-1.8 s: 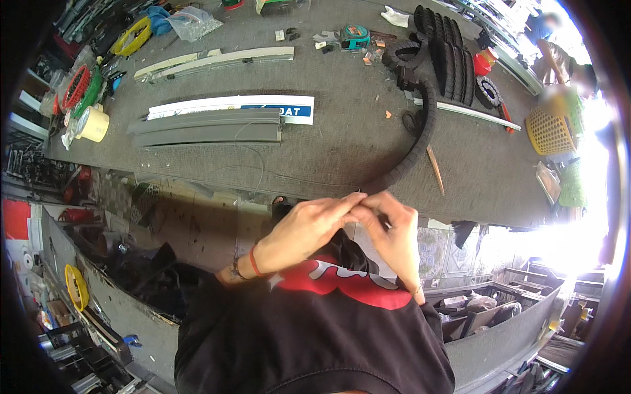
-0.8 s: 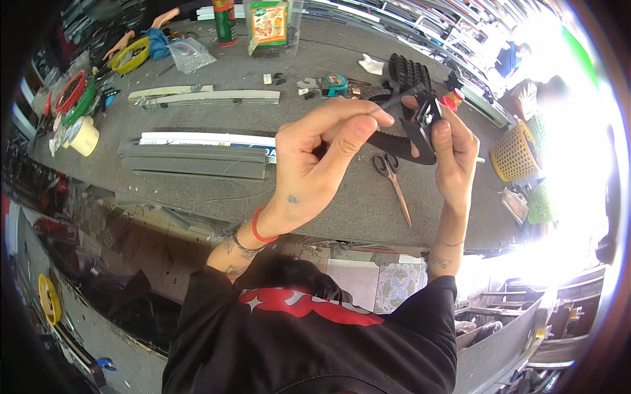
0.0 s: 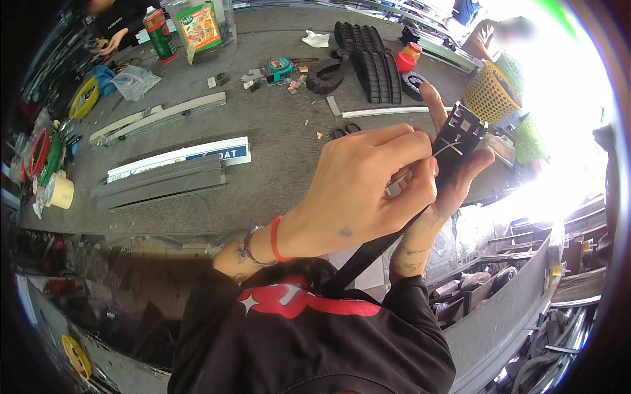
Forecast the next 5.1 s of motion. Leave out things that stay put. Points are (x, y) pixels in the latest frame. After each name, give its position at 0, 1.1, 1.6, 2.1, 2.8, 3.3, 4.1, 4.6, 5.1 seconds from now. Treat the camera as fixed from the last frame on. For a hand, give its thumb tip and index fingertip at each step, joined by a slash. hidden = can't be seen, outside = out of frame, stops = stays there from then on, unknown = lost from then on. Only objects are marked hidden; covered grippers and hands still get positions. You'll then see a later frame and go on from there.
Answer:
black plastic link chain: (380, 244) (364, 245) (365, 230) (389, 200) (534, 234) (334, 123) (345, 173) (343, 191) (339, 176)
thin grey cord: (441, 150) (419, 142) (393, 163) hidden hidden hidden hidden hidden hidden
left hand: (420, 163)/(423, 171) (397, 157)/(392, 162) (358, 192)/(350, 177) (325, 111)/(314, 105) (495, 239)/(535, 196) (287, 149)/(280, 127) (333, 205)/(334, 194) (384, 252)/(392, 242) (359, 265)/(370, 255)
right hand: (505, 152)/(420, 87) (473, 157)/(392, 99) (363, 186)/(364, 108) (331, 111)/(324, 75) (534, 220)/(546, 187) (485, 92)/(473, 73) (403, 188)/(393, 183) (388, 200)/(378, 202) (320, 205)/(312, 177)

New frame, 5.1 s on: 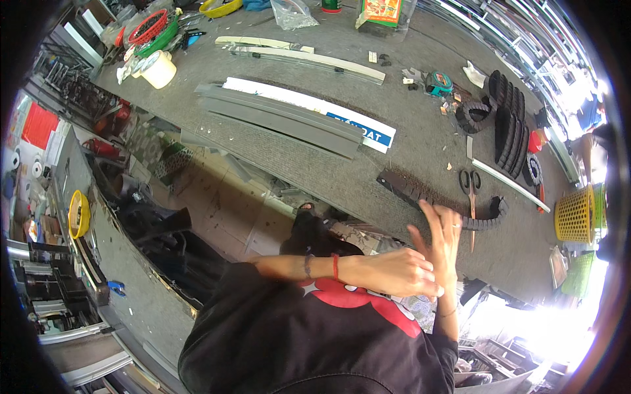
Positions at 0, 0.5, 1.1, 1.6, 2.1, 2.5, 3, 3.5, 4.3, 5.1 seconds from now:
black plastic link chain: (446, 212) (421, 181) (423, 177) (420, 170) (423, 156) (412, 161) (419, 146) (424, 133) (408, 134) (406, 127)
grey and white aluminium profile assembly: (296, 117) (296, 117) (291, 118) (289, 113) (295, 98) (292, 97) (290, 94) (289, 89) stops
left hand: (420, 297)/(434, 294) (426, 305)/(437, 307) (327, 161)/(338, 130) (327, 133)/(335, 114) (334, 127)/(347, 98) (336, 128)/(346, 97) (337, 124)/(345, 92) (334, 122)/(347, 87) (329, 115)/(340, 81) (338, 118)/(345, 85)
right hand: (417, 226)/(428, 200) (416, 192)/(421, 163) (417, 183)/(412, 160) (424, 170)/(418, 145) (435, 160)/(427, 141) (398, 159)/(403, 132) (411, 142)/(408, 124) (411, 122)/(401, 115) (405, 126)/(393, 115) (405, 138)/(418, 97)

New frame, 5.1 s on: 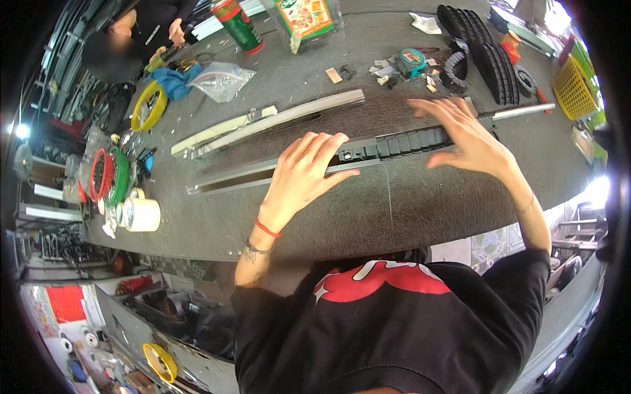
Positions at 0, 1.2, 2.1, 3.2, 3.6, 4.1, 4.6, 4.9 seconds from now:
black plastic link chain: (419, 141) (391, 134) (393, 135) (387, 133) (388, 134) (391, 141) (438, 163) (448, 182)
grey and white aluminium profile assembly: (284, 169) (283, 162) (286, 159) (282, 165) (284, 165) (284, 165) (329, 179) (337, 190)
thin grey cord: (389, 197) (389, 197) (389, 197) (362, 151) (259, 173) hidden hidden hidden
left hand: (352, 174)/(340, 139) (313, 170)/(308, 140) (311, 163)/(310, 156) (298, 178)/(284, 165) (195, 195)/(194, 191) (292, 182)/(277, 147) (336, 193)/(354, 168) (368, 220)/(375, 187)
right hand: (427, 157)/(416, 106) (458, 136)/(442, 107) (456, 137)/(443, 108) (457, 135)/(444, 106) (455, 136)/(445, 107) (459, 141)/(446, 115) (484, 159)/(471, 137) (477, 177)/(479, 142)

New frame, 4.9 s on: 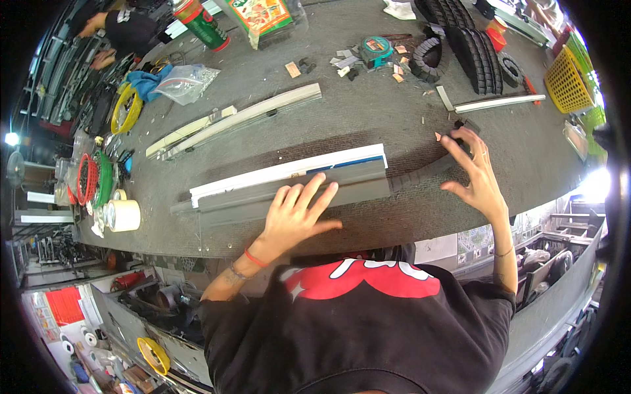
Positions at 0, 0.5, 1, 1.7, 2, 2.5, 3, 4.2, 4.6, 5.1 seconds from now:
black plastic link chain: (414, 178) (427, 174) (426, 182) (413, 186) (409, 186) (416, 190) (419, 189) (414, 190) (406, 187) (399, 168)
left hand: (329, 217)/(332, 185) (343, 158)/(333, 150) (357, 217)/(358, 187) (356, 207)/(365, 197) (360, 209)/(368, 199) (364, 209)/(367, 191) (363, 209)/(365, 189) (361, 216)/(352, 202) (349, 204)/(350, 209) (371, 168)/(352, 155)
right hand: (447, 174)/(449, 136) (465, 126)/(470, 119) (465, 113)/(460, 116) (453, 124)/(446, 124) (436, 126)/(428, 125) (448, 148)/(444, 145) (447, 151)/(445, 145) (440, 136)/(435, 128) (434, 139)/(429, 130) (410, 141)/(405, 134)

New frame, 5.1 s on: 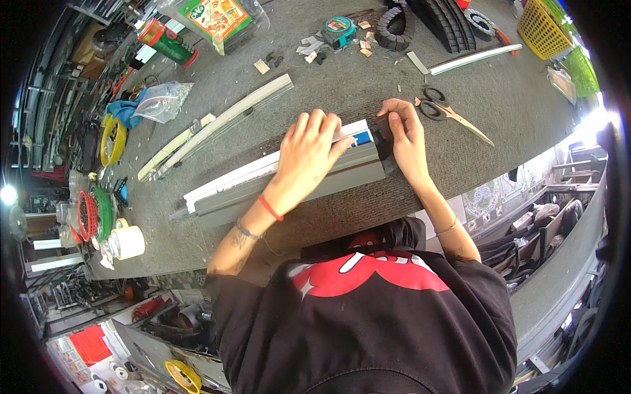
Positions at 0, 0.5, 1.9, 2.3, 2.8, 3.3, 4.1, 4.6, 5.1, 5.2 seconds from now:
black plastic link chain: (383, 140) (373, 132) (430, 126) (502, 74) (507, 73) (519, 83) stops
grey and white aluminium profile assembly: (286, 177) (288, 170) (272, 175) (273, 175) (275, 177) (275, 182) stops
clear plastic jar with green and orange label: (217, 20) (217, 20) (217, 20) (217, 20) (217, 20) (217, 20) (189, 25) (201, 44) (220, 28) (219, 29)
left hand: (355, 145)/(334, 136) (346, 124)/(328, 127) (355, 177)/(329, 134) (352, 180)/(329, 136) (317, 170)/(299, 141) (253, 109)/(248, 98) (226, 62)/(218, 51) (224, 107)/(219, 101) (250, 84)/(247, 78) (250, 82)/(245, 78)
right hand: (391, 112)/(384, 105) (384, 107)/(377, 101) (501, 115)/(498, 100) (552, 121)/(552, 108) (543, 107)/(537, 86) outside (250, 47)/(234, 39) (259, 71)/(238, 60) (242, 16)/(242, 11) (244, 16)/(245, 12)

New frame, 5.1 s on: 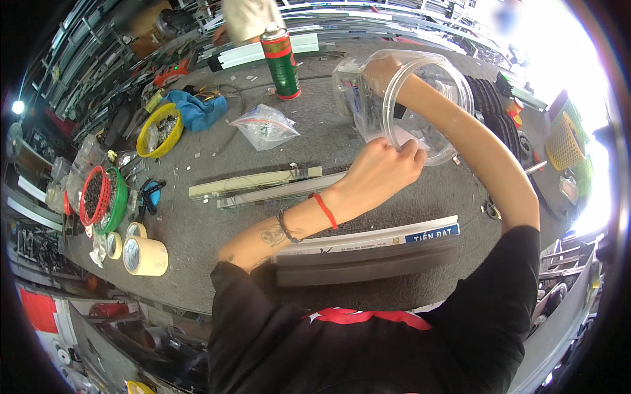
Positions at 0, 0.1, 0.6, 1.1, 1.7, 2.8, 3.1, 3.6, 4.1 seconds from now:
clear plastic jar with green and orange label: (402, 103) (402, 104) (405, 108) (400, 100) (395, 111) (394, 107) (393, 108) (375, 70) (364, 59)
left hand: (397, 164)/(401, 159) (399, 163)/(401, 159) (401, 171)/(404, 165) (410, 165)/(405, 155) (392, 176)/(397, 168) (395, 171)/(391, 163) (396, 172)/(392, 163) (378, 95)/(366, 85) (364, 22)/(362, 2)
right hand: (377, 85)/(375, 79) (373, 85)/(373, 80) (383, 83)/(379, 73) (408, 96)/(399, 83) (389, 95)/(374, 74) (390, 93)/(387, 64) (374, 87)/(381, 75) (472, 114)/(457, 97) (539, 201)/(543, 188)

